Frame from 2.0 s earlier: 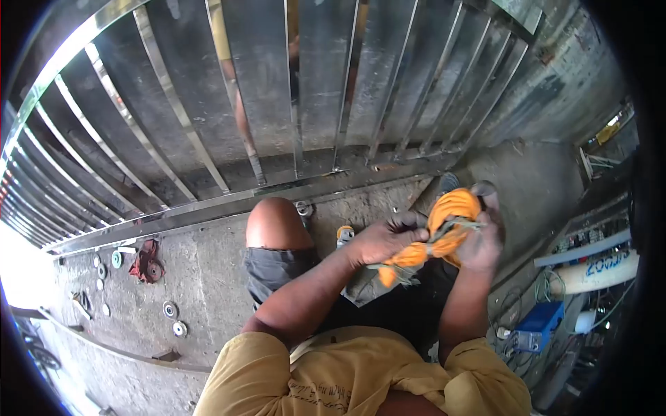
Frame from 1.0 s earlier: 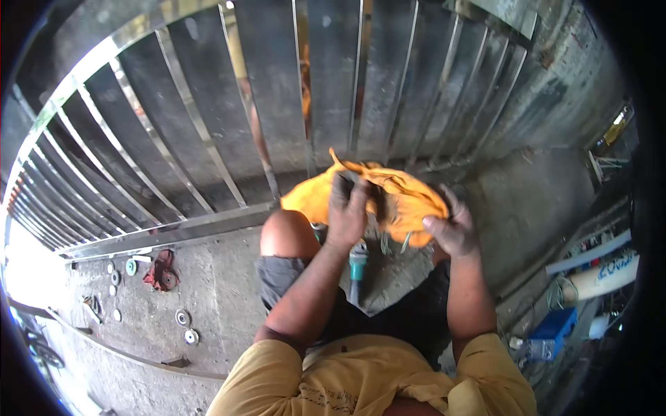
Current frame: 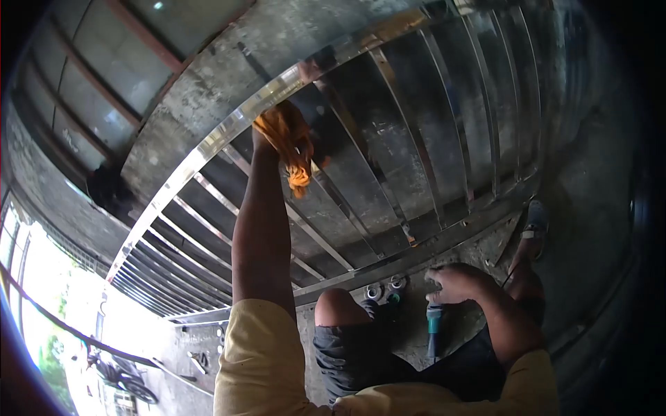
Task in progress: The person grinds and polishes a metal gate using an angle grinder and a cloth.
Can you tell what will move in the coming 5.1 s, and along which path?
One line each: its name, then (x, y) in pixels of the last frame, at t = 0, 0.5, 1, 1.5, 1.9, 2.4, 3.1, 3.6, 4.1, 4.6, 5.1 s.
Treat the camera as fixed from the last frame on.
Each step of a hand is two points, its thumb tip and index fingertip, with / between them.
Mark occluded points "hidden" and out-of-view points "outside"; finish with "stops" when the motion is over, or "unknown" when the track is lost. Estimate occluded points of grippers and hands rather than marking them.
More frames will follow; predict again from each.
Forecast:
orange cloth: (288, 140) (319, 171) (306, 158) (344, 212) (382, 257) (383, 266) (332, 173) (373, 245) (381, 258) (290, 259) (203, 309)
left hand: (285, 115)/(287, 114) (308, 140)/(287, 137) (285, 121)/(284, 119) (321, 193)/(323, 188) (367, 243)/(374, 240) (370, 256)/(368, 254) (317, 168)/(305, 154) (367, 245)/(361, 237) (373, 259)/(370, 257) (263, 256)/(256, 249) (168, 310)/(175, 301)
right hand: (428, 299)/(431, 278) (432, 287)/(432, 267) (436, 278)/(439, 263) (437, 284)/(441, 265) (444, 289)/(446, 271) (436, 281)/(440, 268) (421, 286)/(421, 271) (430, 292)/(434, 274) (428, 284)/(431, 268) (424, 280)/(424, 261) (413, 278)/(403, 259)

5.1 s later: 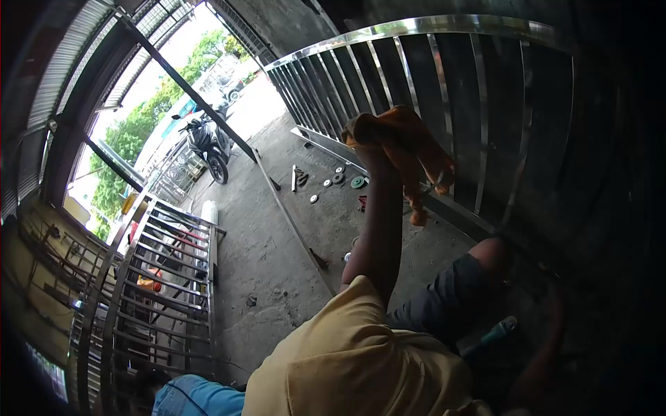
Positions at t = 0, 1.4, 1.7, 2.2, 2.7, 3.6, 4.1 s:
orange cloth: (406, 148) (521, 96) (519, 95) (514, 202) (499, 236) (536, 104) (617, 157)
left hand: (366, 120)/(380, 119) (517, 49)/(515, 44) (516, 56)/(520, 55) (514, 185)/(511, 174) (498, 230)/(496, 214) (533, 56)/(513, 40) unknown
right hand: (537, 294)/(547, 273) (550, 303)/(561, 292) (547, 310)/(559, 298) (542, 314)/(554, 303) (541, 316)/(551, 305) (543, 300)/(553, 288) (552, 305)/(562, 295)

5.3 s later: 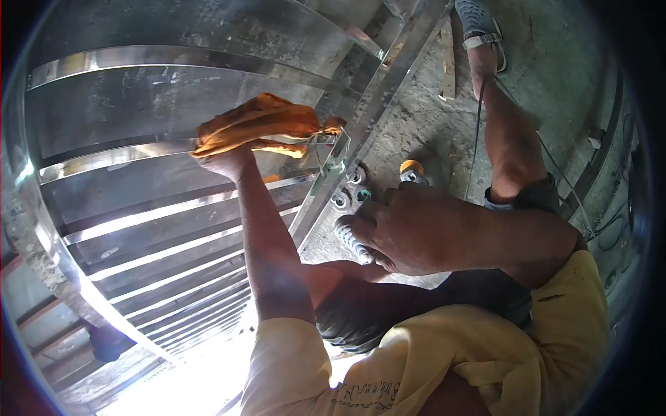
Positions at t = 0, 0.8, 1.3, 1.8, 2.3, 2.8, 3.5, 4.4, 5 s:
orange cloth: (260, 125) (344, 141) (334, 133) (144, 127) (243, 123) (332, 122) (335, 173) (396, 253) (375, 257)
left hand: (225, 121)/(214, 124) (326, 134)/(320, 131) (300, 127)/(286, 127) (64, 137)/(61, 149) (185, 123)/(178, 132) (312, 123)/(299, 123) (323, 169)/(304, 152) (366, 233)/(359, 191) (367, 283)/(368, 265)
right hand: (372, 264)/(378, 228) (400, 247)/(385, 211) (384, 217)/(378, 186) (381, 202)/(371, 169) (389, 249)/(387, 222) (398, 250)/(396, 223) (352, 179)/(350, 151) (396, 231)/(390, 212) (411, 247)/(407, 217)

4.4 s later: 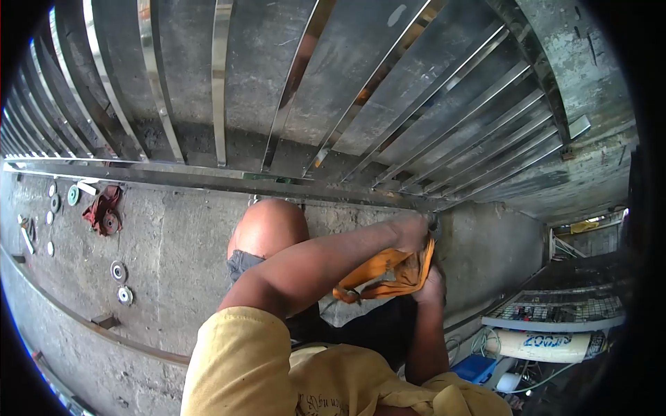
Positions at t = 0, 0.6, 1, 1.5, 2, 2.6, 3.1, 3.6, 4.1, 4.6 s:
orange cloth: (390, 272) (382, 265) (376, 213) (348, 136) (345, 141) (416, 51) (357, 130) (361, 121) (362, 120) (447, 150)
left hand: (424, 245)/(428, 228) (429, 265)/(442, 255) (382, 142)/(378, 128) (296, 89)/(295, 89) (297, 96)/(294, 93) (312, 99)/(310, 99) (319, 105)/(315, 102) (326, 104)/(321, 101) (328, 108)/(325, 104) (334, 101)/(327, 103)
right hand: (419, 258)/(416, 249) (398, 276)/(402, 260) (431, 188)/(413, 171) (372, 102)/(369, 96) (373, 97)/(371, 92) outside (378, 83)/(378, 82) (390, 67)/(386, 69) (386, 67)/(384, 72) (501, 113)/(497, 110)

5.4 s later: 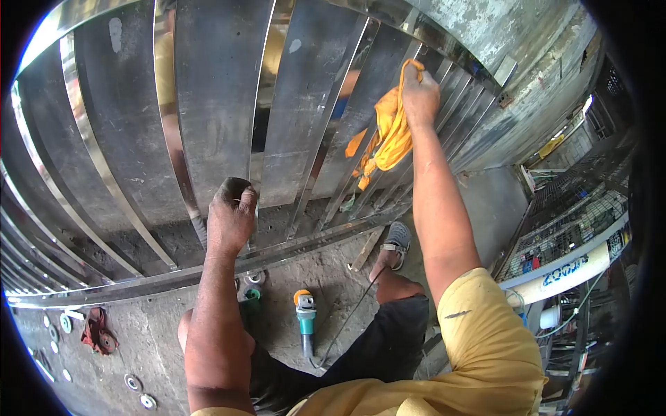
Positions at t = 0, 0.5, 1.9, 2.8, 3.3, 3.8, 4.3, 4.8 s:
orange cloth: (393, 125) (397, 125) (334, 235) (301, 263) (288, 265) (261, 287) (260, 285) (267, 300)
left hand: (248, 189)/(247, 188) (258, 191)/(255, 192) (265, 211)/(259, 204) (248, 206)/(243, 197) (248, 205)/(245, 195) (249, 207)/(246, 198) (239, 206)/(235, 197) (253, 200)/(250, 192)
right hand: (409, 64)/(410, 71) (402, 55)/(413, 64) (321, 213)/(334, 215) (298, 230)/(294, 241) (300, 228)/(296, 240) (260, 241)/(263, 258) (266, 233)/(265, 249) (264, 277)/(257, 280)

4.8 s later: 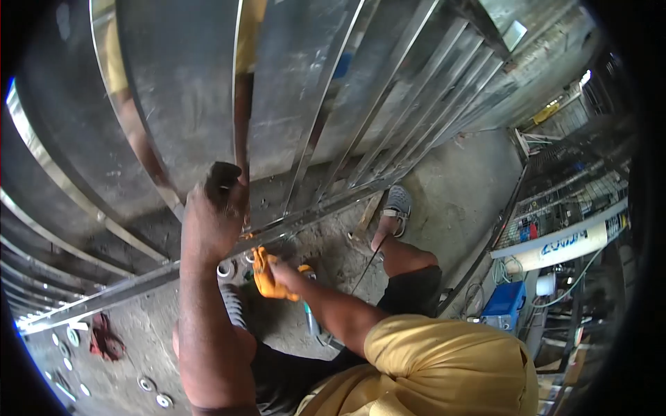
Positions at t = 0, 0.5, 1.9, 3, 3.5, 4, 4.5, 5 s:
orange cloth: (267, 279) (272, 298) (272, 298) (272, 298) (272, 298) (272, 298) (272, 298) hidden
teal angle grinder: (310, 310) (314, 301) (469, 270) (389, 235) (330, 211) (337, 220) (317, 202) (320, 196)
left hand: (242, 186)/(237, 176) (253, 196)/(248, 186) (426, 298)/(404, 280) (400, 247)/(373, 250) (355, 224)/(341, 230) (351, 217)/(335, 225) (318, 200)/(310, 209) (318, 202)/(318, 207)
right hand: (262, 256)/(255, 260) (303, 286)/(316, 280) (443, 249)/(428, 238) (390, 232)/(390, 226) (349, 222)/(358, 212) (331, 211)/(351, 200) (304, 207)/(335, 190) (304, 204)/(335, 183)

